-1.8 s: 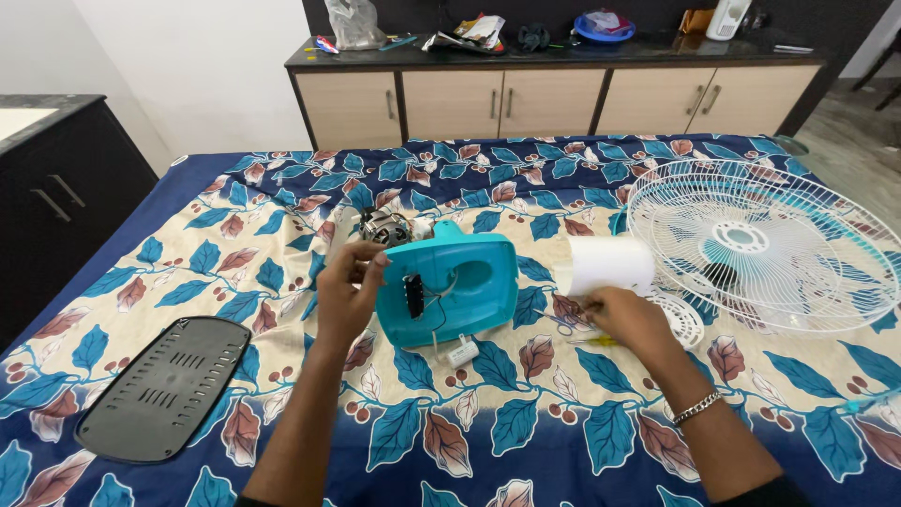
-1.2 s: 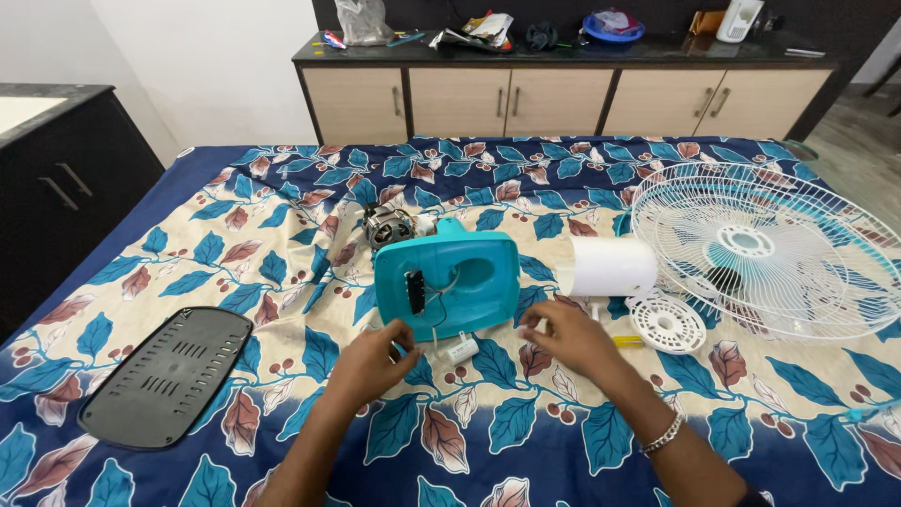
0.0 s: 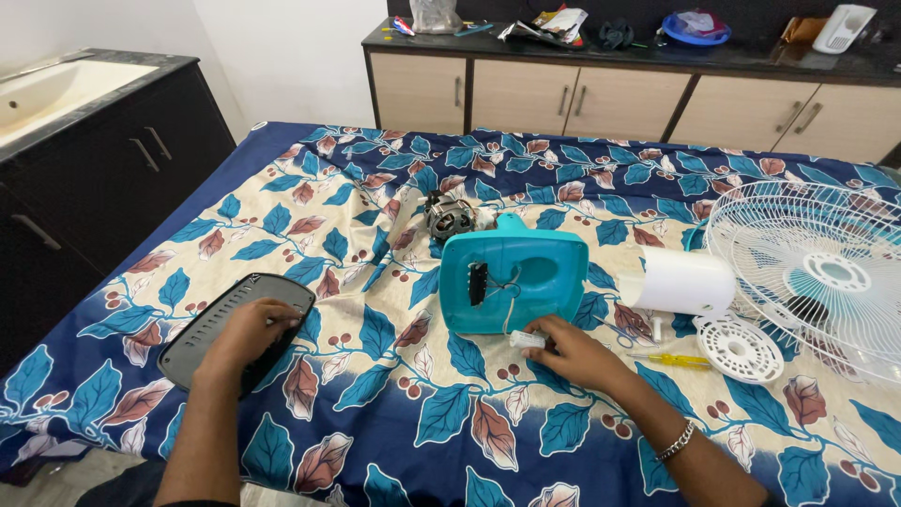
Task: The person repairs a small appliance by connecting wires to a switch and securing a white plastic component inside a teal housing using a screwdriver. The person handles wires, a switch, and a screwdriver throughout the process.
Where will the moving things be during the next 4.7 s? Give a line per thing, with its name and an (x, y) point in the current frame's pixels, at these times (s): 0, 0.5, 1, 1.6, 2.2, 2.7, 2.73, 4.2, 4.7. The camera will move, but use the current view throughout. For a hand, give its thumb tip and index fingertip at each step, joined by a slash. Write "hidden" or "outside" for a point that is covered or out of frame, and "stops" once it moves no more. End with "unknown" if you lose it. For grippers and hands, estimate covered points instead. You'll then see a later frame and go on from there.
small white cylindrical capacitor: (527, 339) (527, 343) (528, 351) hidden hidden (549, 290) (545, 286) (520, 281) (521, 283)
left hand: (290, 324)/(298, 314) (293, 322)/(295, 310) (415, 295)/(410, 288) (549, 335)/(549, 328) (541, 368)/(553, 356) (553, 301)/(549, 281) (549, 295)/(545, 278) (525, 298)/(514, 271) (530, 299)/(516, 267)
right hand: (525, 355)/(527, 336) (523, 358)/(529, 332) (540, 331)/(539, 320) (563, 335)/(549, 347) (570, 323)/(560, 327) (576, 320)/(564, 324) (576, 320)/(563, 323) (549, 343)/(542, 336) (553, 337)/(545, 330)

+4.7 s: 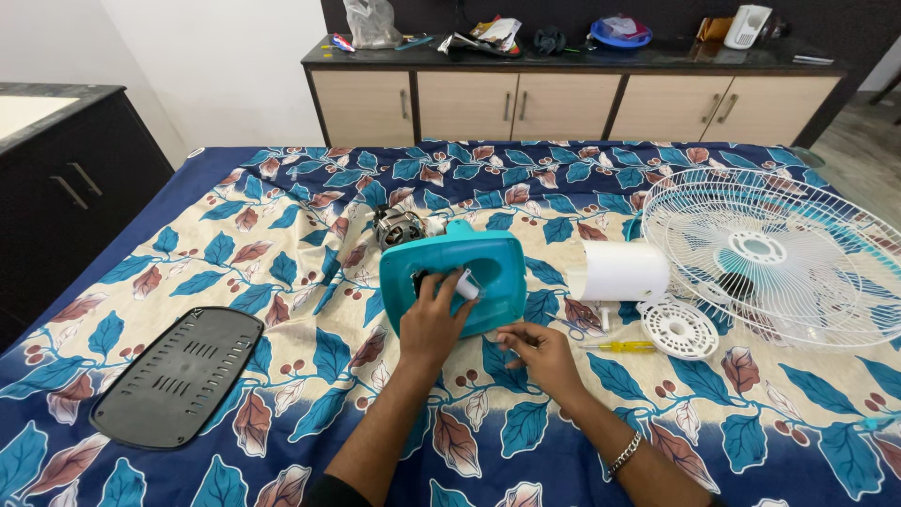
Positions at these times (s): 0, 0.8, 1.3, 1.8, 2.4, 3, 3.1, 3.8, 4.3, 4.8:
left hand: (476, 302)/(459, 272) (471, 305)/(457, 281) (461, 300)/(461, 270) (451, 294)/(453, 277) stops
right hand: (504, 337)/(496, 331) (483, 299)/(485, 286) (482, 293)/(484, 279) (481, 288)/(482, 278) (473, 287)/(472, 275) (464, 284)/(463, 278) (464, 282)/(463, 276) (461, 282)/(461, 274) (459, 281)/(466, 275) (518, 303)/(529, 304)

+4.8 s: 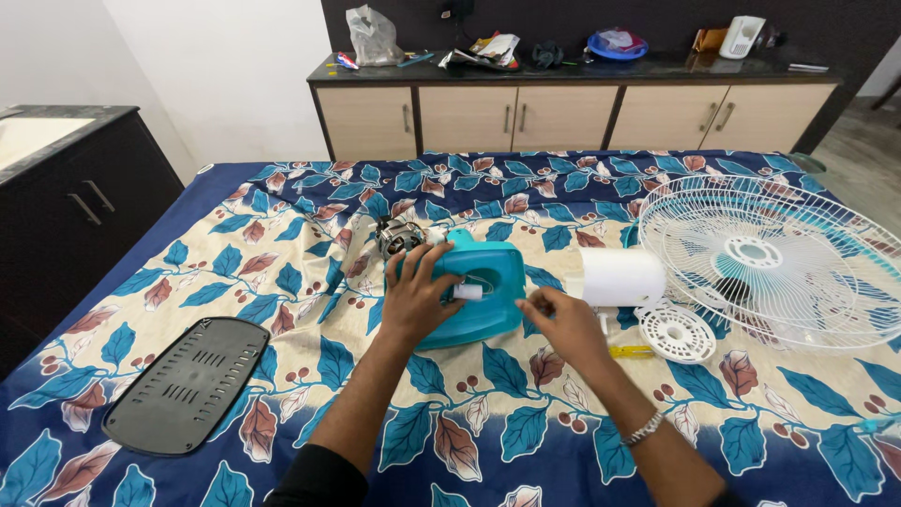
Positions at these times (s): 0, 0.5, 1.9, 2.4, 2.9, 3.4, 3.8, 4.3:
yellow-handled screwdriver: (628, 351) (619, 353) (482, 310) (482, 310) (472, 304) (473, 313) (467, 309) (466, 308)
right hand: (521, 310)/(532, 312) (630, 367)/(630, 346) (474, 313)/(486, 310) (472, 312)/(485, 310) (460, 319)/(466, 308) (471, 327)/(454, 316) (473, 329)/(455, 315) (474, 333)/(458, 322)

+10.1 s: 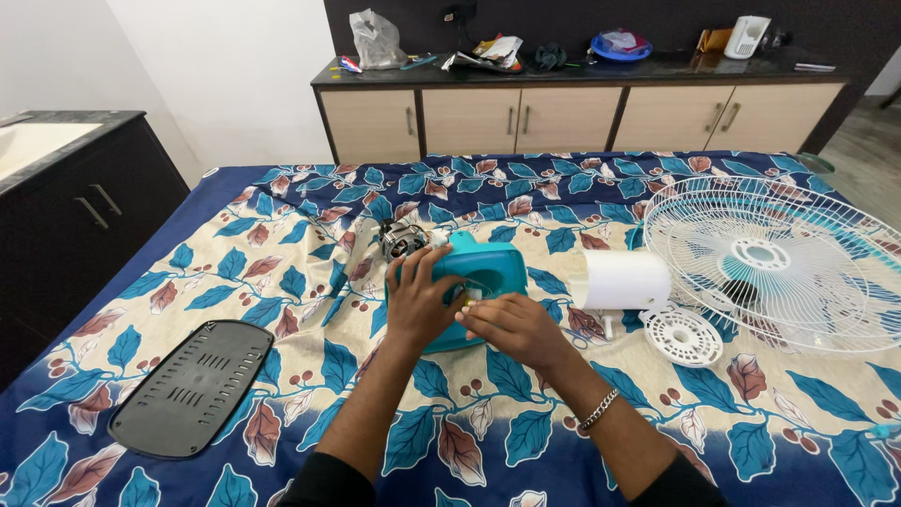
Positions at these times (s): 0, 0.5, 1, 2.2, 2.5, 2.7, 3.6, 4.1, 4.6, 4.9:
yellow-handled screwdriver: (467, 303) (468, 306) (475, 313) (580, 360) (569, 366) (563, 361) (583, 373) stops
left hand: (464, 295)/(458, 287) (462, 294)/(457, 286) (464, 293)/(457, 286) (469, 303)/(460, 286) (466, 306)/(459, 280) (416, 287)/(408, 273) (422, 325)/(418, 313) (261, 356)/(263, 339) (261, 358)/(263, 350) (258, 353)/(261, 348)
right hand: (473, 331)/(460, 317) (478, 325)/(474, 321) (462, 319)/(472, 305) (571, 366)/(586, 359) (578, 369)/(574, 361) (576, 367)/(573, 368) (454, 341)/(464, 334) (447, 354)/(457, 347) stops

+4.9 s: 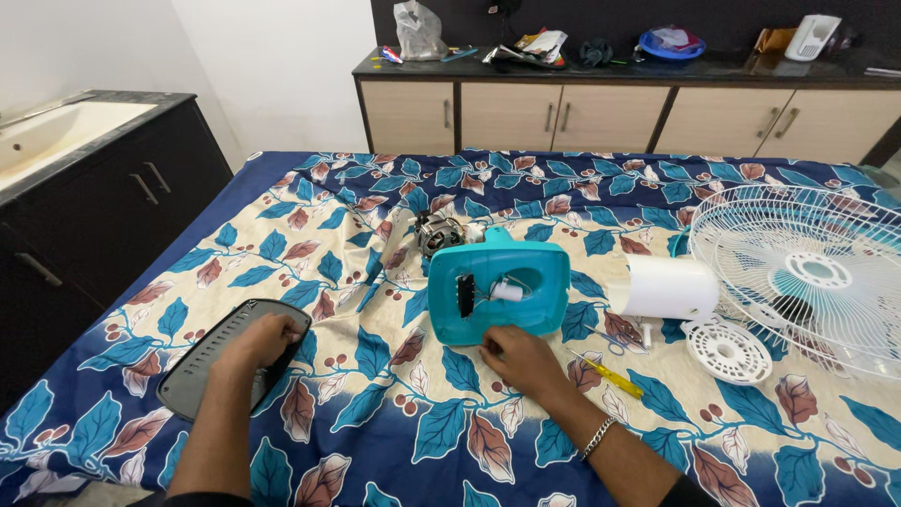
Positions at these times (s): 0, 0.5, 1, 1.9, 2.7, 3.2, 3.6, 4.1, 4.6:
left hand: (292, 334)/(294, 329) (435, 314)/(434, 298) (490, 332)/(491, 322) (462, 294)/(439, 276) (466, 302)/(439, 277) (467, 304)/(445, 282) stops
right hand: (480, 351)/(489, 346) (491, 335)/(487, 323) (501, 329)/(490, 330) (494, 333)/(486, 326) (487, 322)/(480, 325) (491, 317)/(478, 320) (492, 315)/(480, 319) (489, 319)/(477, 322) (478, 329)/(472, 331)

